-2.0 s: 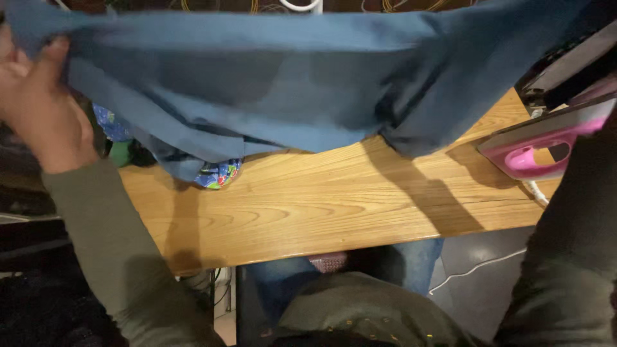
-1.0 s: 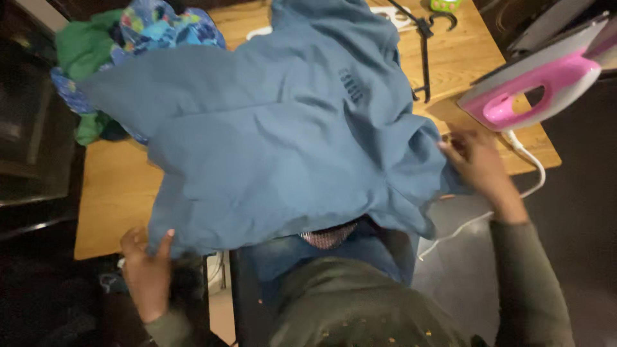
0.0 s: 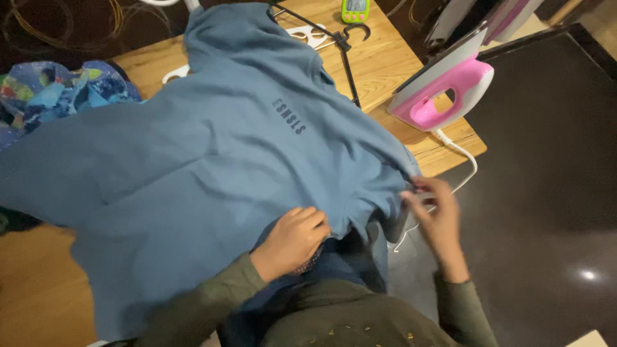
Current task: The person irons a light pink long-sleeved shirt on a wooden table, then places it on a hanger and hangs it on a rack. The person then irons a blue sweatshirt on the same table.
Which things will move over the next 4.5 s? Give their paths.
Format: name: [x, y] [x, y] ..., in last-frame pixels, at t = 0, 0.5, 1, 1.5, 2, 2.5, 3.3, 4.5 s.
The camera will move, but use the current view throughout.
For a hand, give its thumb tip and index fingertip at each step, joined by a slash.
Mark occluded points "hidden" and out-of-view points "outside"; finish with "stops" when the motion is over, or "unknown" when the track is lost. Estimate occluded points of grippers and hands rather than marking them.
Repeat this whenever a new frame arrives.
blue T-shirt with chest lettering: [212, 173] [205, 170] [202, 164] [205, 144] [205, 145] [207, 142] [213, 177] [213, 164]
left hand: [323, 238]/[325, 234] [311, 257]/[311, 251] [324, 134]/[326, 127] [333, 54]/[334, 52] [320, 67]/[321, 61] [340, 71]/[341, 52] [160, 266]/[113, 265] outside
right hand: [404, 196]/[414, 184] [398, 224]/[394, 206] [390, 165]/[394, 156] [413, 152]/[410, 131] [418, 170]/[425, 156] [423, 184]/[434, 170] [263, 172]/[245, 140] [176, 82]/[159, 65]

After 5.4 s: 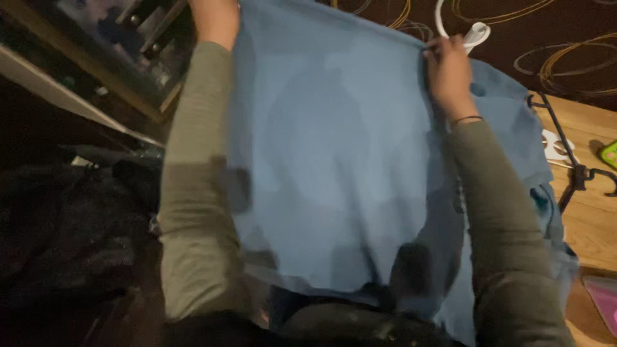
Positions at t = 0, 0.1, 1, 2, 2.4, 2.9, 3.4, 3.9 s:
blue T-shirt with chest lettering: [381, 173] [381, 177] [358, 178] [364, 168] [359, 171] [345, 175] [360, 172] [372, 175]
right hand: [427, 55]/[429, 49] [418, 59]/[420, 53] [517, 92]/[541, 99] [577, 29]/[603, 7] [522, 104]/[529, 102] [550, 105]/[546, 107] [569, 107]/[579, 102] [478, 116]/[494, 93]

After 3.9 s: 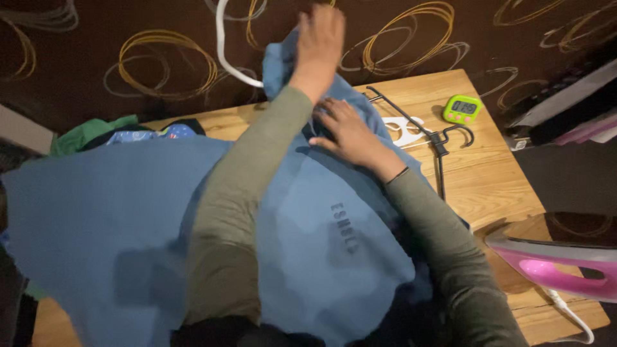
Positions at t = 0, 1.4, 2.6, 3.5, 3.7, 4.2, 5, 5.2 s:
blue T-shirt with chest lettering: [260, 246] [251, 238] [250, 242] [278, 247] [278, 245] [269, 246] [268, 271] [264, 273]
left hand: [333, 36]/[337, 8] [315, 132]/[313, 113] [344, 169]/[342, 140] outside/[160, 346] outside outside outside outside
right hand: [315, 142]/[316, 114] [381, 103]/[388, 98] [364, 118]/[364, 101] [342, 206]/[340, 171] [348, 202]/[346, 170] [426, 296]/[425, 246] [448, 281]/[455, 249] [523, 267]/[547, 270]

